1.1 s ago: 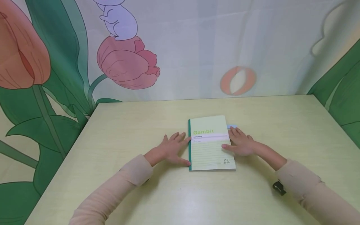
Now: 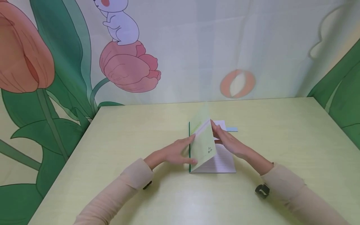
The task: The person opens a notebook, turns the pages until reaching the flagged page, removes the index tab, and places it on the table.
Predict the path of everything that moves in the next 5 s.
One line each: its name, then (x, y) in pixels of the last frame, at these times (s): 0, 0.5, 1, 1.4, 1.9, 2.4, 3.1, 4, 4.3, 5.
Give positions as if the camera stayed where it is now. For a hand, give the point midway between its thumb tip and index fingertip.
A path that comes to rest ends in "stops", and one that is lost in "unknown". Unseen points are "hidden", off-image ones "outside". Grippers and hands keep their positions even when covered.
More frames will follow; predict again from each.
light green lined notebook: (207, 145) (206, 146) (203, 146) (198, 146) (192, 145) (190, 146) stops
left hand: (195, 144) (192, 135) (179, 125) (172, 125) (163, 130) (155, 138) (155, 144) (160, 141) (155, 139) (158, 142)
right hand: (210, 121) (200, 121) (187, 124) (182, 127) (199, 131) (209, 140) (199, 142) unknown

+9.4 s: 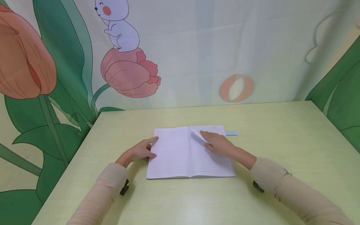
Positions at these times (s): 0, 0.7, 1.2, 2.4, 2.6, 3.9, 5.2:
right hand: (201, 136) (178, 154) (173, 161) (216, 155) (216, 155) unknown

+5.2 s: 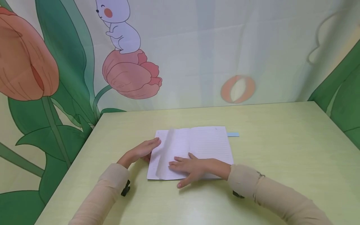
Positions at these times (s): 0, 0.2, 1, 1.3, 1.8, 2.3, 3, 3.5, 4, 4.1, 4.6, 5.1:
right hand: (174, 170) (174, 173) (197, 148) (206, 141) (218, 131) unknown

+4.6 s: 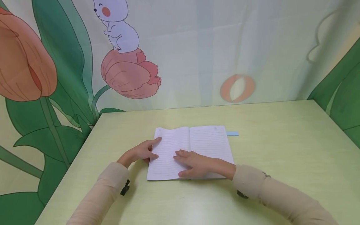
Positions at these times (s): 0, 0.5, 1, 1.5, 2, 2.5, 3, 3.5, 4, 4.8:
right hand: (177, 161) (199, 140) (216, 130) (215, 131) (208, 133) (193, 145) (184, 153) (176, 158) (187, 151) (215, 131)

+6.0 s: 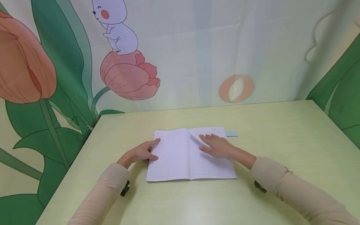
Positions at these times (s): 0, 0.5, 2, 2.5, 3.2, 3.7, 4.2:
right hand: (199, 139) (186, 148) (202, 136) (214, 131) (211, 132) (203, 133) (185, 146)

